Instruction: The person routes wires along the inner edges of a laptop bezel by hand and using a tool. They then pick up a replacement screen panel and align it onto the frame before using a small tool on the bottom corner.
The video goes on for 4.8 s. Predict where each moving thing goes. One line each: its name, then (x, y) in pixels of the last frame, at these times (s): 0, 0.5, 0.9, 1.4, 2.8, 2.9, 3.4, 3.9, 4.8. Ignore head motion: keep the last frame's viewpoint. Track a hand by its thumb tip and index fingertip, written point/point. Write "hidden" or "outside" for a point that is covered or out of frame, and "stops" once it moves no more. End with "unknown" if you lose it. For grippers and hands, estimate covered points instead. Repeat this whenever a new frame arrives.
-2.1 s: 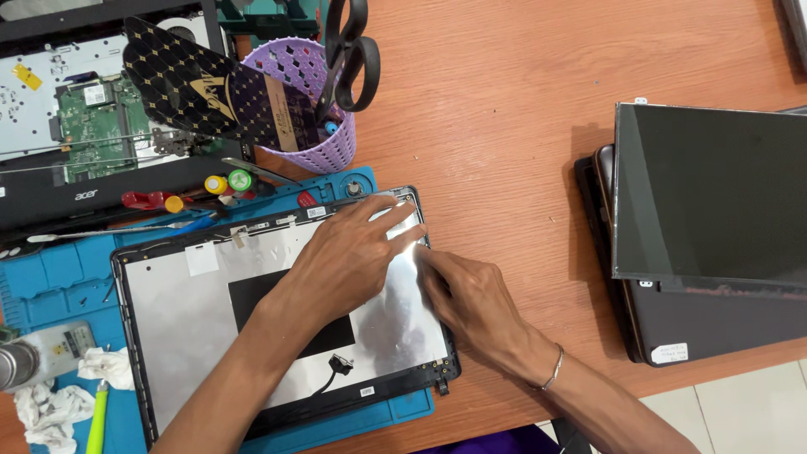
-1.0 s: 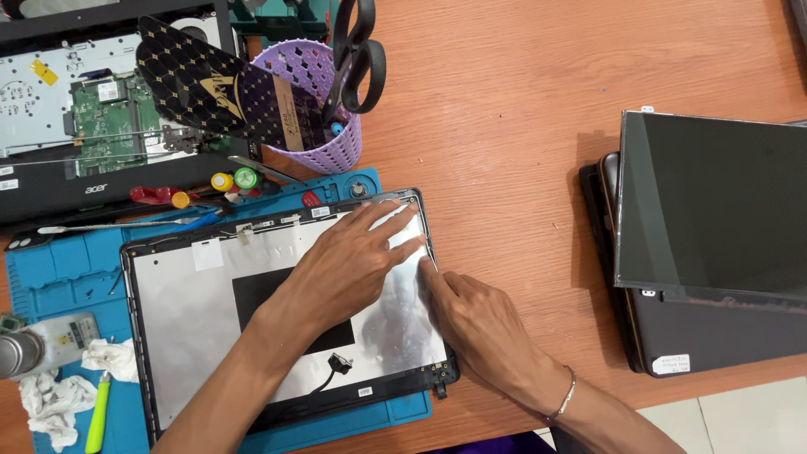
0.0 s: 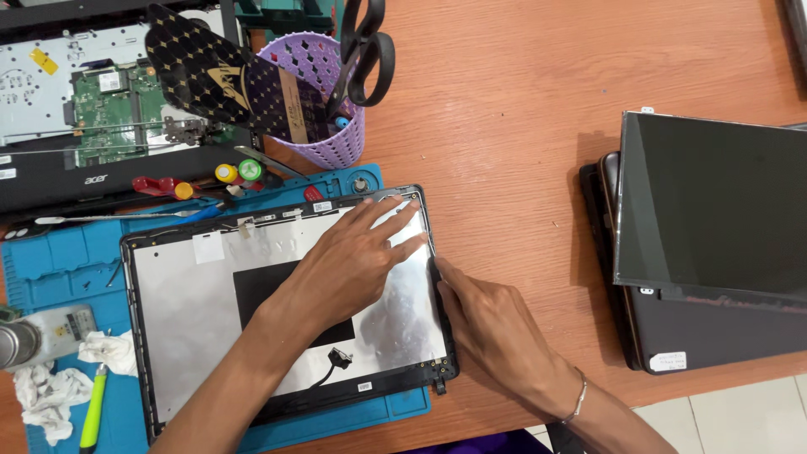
thin white antenna wire: (434, 256) (434, 257) (434, 258) (434, 260) (436, 279) (436, 279) (435, 277) (436, 277) (438, 291)
left hand: (376, 256)/(419, 237) (380, 258)/(422, 238) (377, 260)/(422, 241) (373, 260)/(419, 238) (377, 269)/(428, 242) (377, 269)/(428, 242) (378, 274)/(434, 253) (374, 274)/(435, 252) (374, 284)/(433, 262)
right hand: (445, 296)/(440, 261) (440, 297)/(430, 264) (448, 293)/(442, 263) (465, 310)/(446, 269) (437, 325)/(435, 285) (438, 322)/(438, 284) (454, 329)/(442, 280) (446, 331)/(439, 281) (448, 339)/(442, 297)

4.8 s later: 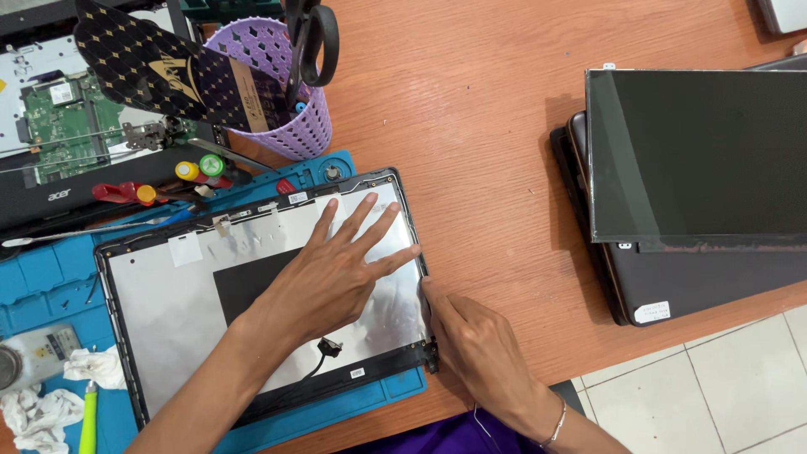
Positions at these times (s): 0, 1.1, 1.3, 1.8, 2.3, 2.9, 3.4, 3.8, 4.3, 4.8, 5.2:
thin white antenna wire: (424, 275) (429, 282) (428, 284) (433, 293) (440, 306) (431, 300) (435, 306) stops
left hand: (359, 274)/(415, 246) (365, 284)/(416, 263) (366, 287)/(416, 261) (364, 304)/(427, 278) (376, 304)/(427, 277) (376, 306)/(425, 278) (375, 304)/(427, 278) (378, 303)/(428, 279) (403, 322)/(427, 293) (409, 293)/(413, 255) (421, 297)/(416, 253)
right hand: (438, 322)/(428, 281) (445, 312)/(434, 281) (442, 323)/(432, 288) (447, 327)/(440, 294) (450, 323)/(444, 307) (435, 340)/(424, 305) (452, 346)/(438, 310) (458, 341)/(447, 310) (453, 340)/(444, 313) (452, 334)/(445, 316) (451, 336)/(445, 320)

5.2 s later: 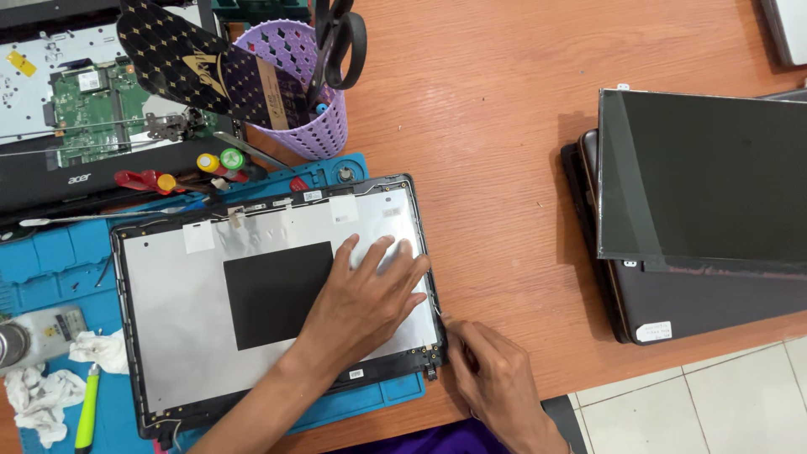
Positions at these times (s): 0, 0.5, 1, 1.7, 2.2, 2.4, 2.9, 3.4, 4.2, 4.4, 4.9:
laptop screen back cover with silver lining: (280, 296) (281, 294) (283, 290) (301, 281) stops
thin white antenna wire: (440, 315) (444, 319) (457, 324) (471, 276) (469, 285) (468, 285) (465, 293) (459, 296) (468, 295) stops
left hand: (424, 299)/(422, 255) (429, 308)/(423, 256) (420, 293)/(425, 251) (422, 281)/(451, 254) (416, 281)/(457, 260) (418, 282)/(460, 265) (429, 283)/(459, 268) (431, 286)/(458, 274) (433, 292)/(459, 282) stops
right hand: (452, 341)/(447, 324) (447, 331)/(446, 311) (440, 318)/(451, 316) (473, 279)/(471, 272) (473, 286)/(470, 279) (473, 289)/(469, 280) (470, 302)/(466, 292) (466, 311)/(460, 292) (479, 309)/(476, 296) stops

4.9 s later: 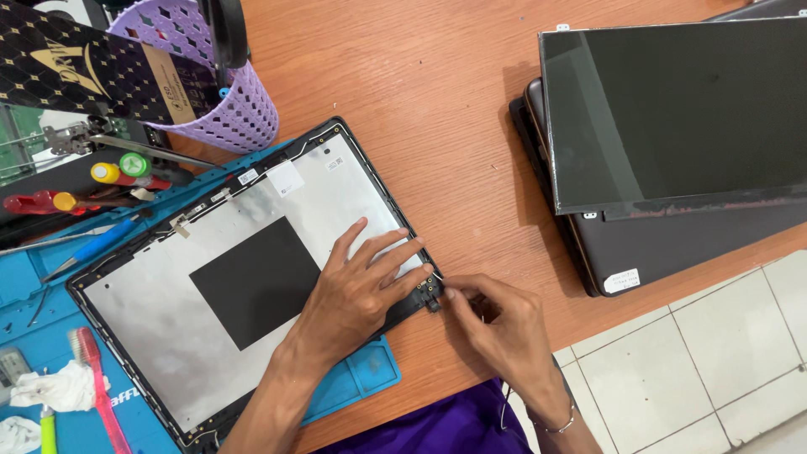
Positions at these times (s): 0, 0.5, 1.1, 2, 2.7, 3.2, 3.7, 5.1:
laptop screen back cover with silver lining: (257, 282) (259, 281) (255, 288) (261, 290) (261, 290) (261, 290) (264, 290) (253, 304)
thin white antenna wire: (441, 281) (447, 284) (452, 313) (457, 313) (455, 315) (455, 317) (456, 319) (446, 334)
left hand: (402, 282)/(428, 269) (397, 287)/(427, 268) (396, 304)/(424, 273) (466, 369)/(443, 318) (456, 340)/(457, 326) (467, 358)/(438, 349) (176, 387)/(126, 379) (476, 377)/(439, 366)
right hand: (452, 293)/(446, 282) (454, 297)/(452, 286) (457, 309)/(450, 298) (462, 295)/(442, 286) (451, 296)/(432, 280) (455, 287)/(437, 272) (430, 264)/(421, 227) (453, 318)/(437, 306)

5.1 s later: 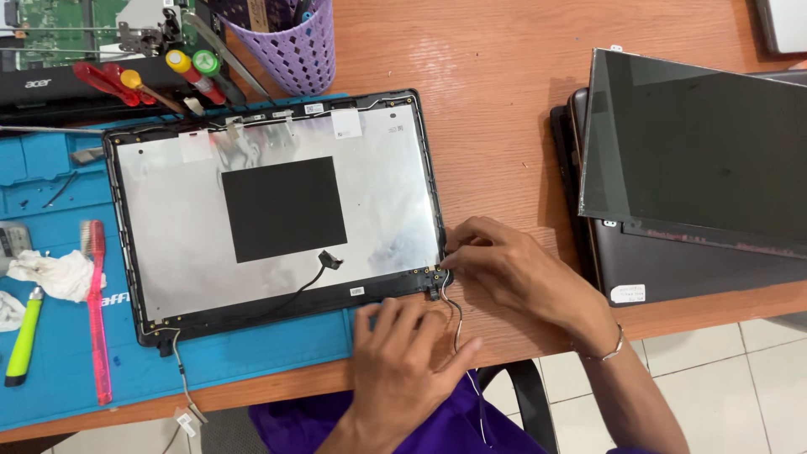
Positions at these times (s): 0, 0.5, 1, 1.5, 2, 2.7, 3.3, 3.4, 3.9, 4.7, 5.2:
thin white antenna wire: (450, 300) (449, 300) (448, 296) (444, 297) (428, 289) (438, 298) (437, 287) (437, 286) (439, 284) (435, 284) (432, 283)
left hand: (474, 342)/(440, 325) (458, 334)/(452, 321) (446, 333)/(450, 319) (445, 330)/(442, 313) (411, 303)/(407, 291) (436, 327)/(428, 295) (431, 308)/(430, 293) (428, 306)/(425, 293) (430, 304)/(427, 290) (423, 301)/(420, 285) (414, 301)/(417, 282)
right hand: (462, 281)/(449, 267) (461, 280)/(448, 273) (457, 288)/(456, 276) (455, 289)/(451, 280) (454, 291)/(453, 280) (453, 289)/(456, 278) (456, 282)/(454, 271) (457, 281)/(454, 270) (454, 277)/(449, 266) (467, 297)/(446, 283) (470, 306)/(445, 280)

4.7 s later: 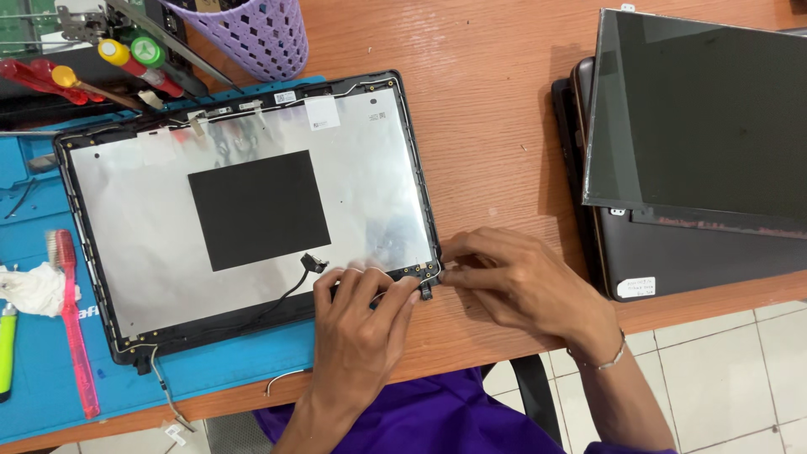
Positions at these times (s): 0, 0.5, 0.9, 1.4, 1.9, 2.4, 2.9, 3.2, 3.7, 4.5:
thin white antenna wire: (429, 279) (425, 278) (422, 282) (427, 282) (426, 280) (422, 277) (422, 281) (415, 283) (385, 288) (372, 301)
left hand: (415, 298)/(411, 281) (406, 298)/(408, 279) (408, 303)/(410, 288) (414, 318)/(417, 297) (413, 306)/(412, 291) (399, 295)/(401, 277) (393, 304)/(406, 287) (395, 300)/(391, 283) (329, 302)/(323, 291) (217, 343)/(215, 316)
right hand: (461, 293)/(439, 278) (466, 301)/(438, 276) (467, 303)/(437, 269) (464, 316)/(437, 278) (462, 315)/(432, 280) (464, 309)/(436, 281) (464, 305)/(440, 274) (465, 305)/(440, 275) (463, 302)/(439, 274) (444, 300)/(441, 277)

